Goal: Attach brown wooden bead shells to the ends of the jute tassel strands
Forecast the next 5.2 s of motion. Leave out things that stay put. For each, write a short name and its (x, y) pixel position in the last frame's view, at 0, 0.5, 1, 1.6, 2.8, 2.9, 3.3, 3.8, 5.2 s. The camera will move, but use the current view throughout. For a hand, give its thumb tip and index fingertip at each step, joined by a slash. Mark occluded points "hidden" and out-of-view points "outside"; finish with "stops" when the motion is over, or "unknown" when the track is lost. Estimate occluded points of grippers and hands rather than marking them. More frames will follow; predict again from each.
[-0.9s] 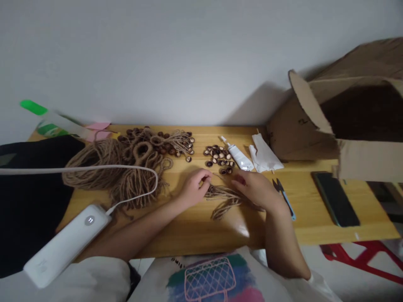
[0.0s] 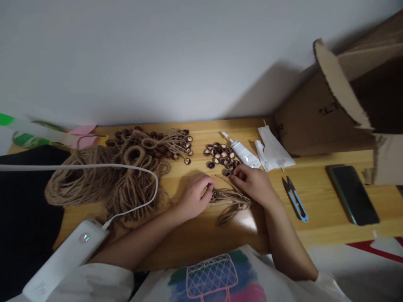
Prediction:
white B-7000 glue tube: (244, 154) (244, 154) (244, 154) (244, 154) (244, 154) (244, 154) (244, 154) (244, 154) (253, 155)
small white glue cap: (225, 135) (225, 135) (225, 135) (225, 135) (225, 135) (225, 135) (225, 135) (225, 135) (238, 129)
brown wooden bead shell: hidden hidden hidden (233, 162) (213, 173) (212, 175) (212, 178) (216, 181) (217, 181)
left hand: (211, 186)/(215, 188) (210, 186)/(215, 189) (210, 186)/(215, 188) (210, 186)/(216, 187) (209, 181)/(212, 173) (209, 181)/(212, 172) (214, 184)/(215, 174) (215, 186)/(216, 178) (210, 183)/(215, 183)
right hand: (231, 176)/(234, 178) (236, 173)/(237, 170) (233, 166)/(228, 160) (235, 165)/(232, 160) (217, 175)/(214, 173) (215, 177)/(213, 175) (215, 181)/(212, 179) (228, 180)/(220, 174) (251, 165)/(251, 165)

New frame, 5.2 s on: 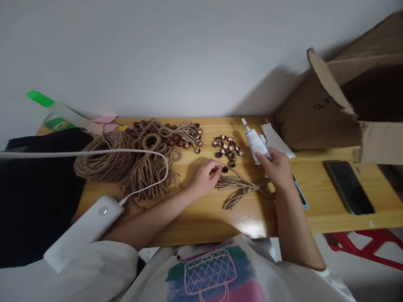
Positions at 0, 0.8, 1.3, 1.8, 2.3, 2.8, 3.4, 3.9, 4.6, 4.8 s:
white B-7000 glue tube: (258, 146) (238, 167) (237, 166) (244, 168) (252, 168) (266, 165) stops
small white glue cap: (244, 122) (212, 167) (209, 167) (212, 171) (221, 171) (218, 168) (212, 164) (204, 162) (206, 161) (207, 161)
left hand: (218, 169)/(224, 168) (224, 172)/(222, 163) (225, 173)/(221, 162) (227, 176)/(226, 164) (228, 173)/(226, 173) (225, 170)/(225, 169) (213, 167)/(214, 163) (204, 164)/(205, 162) (226, 171)/(226, 169) (223, 171)/(222, 170)
right hand: (256, 153)/(256, 155) (254, 170)/(245, 163) (250, 172)/(247, 155) (248, 155)/(238, 158) (264, 152)/(250, 159) (278, 153)/(265, 158) stops

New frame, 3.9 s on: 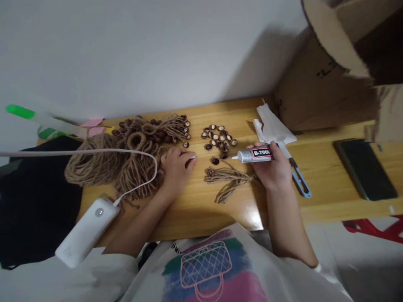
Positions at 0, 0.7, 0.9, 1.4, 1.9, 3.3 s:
brown wooden bead shell: (215, 160) (216, 162) (212, 163) (200, 168) (198, 170) (201, 148)
left hand: (193, 158)/(195, 157) (217, 164)/(218, 162) (214, 165)/(213, 163) (197, 170)/(198, 170) (197, 173)/(199, 174) (200, 158)/(206, 163)

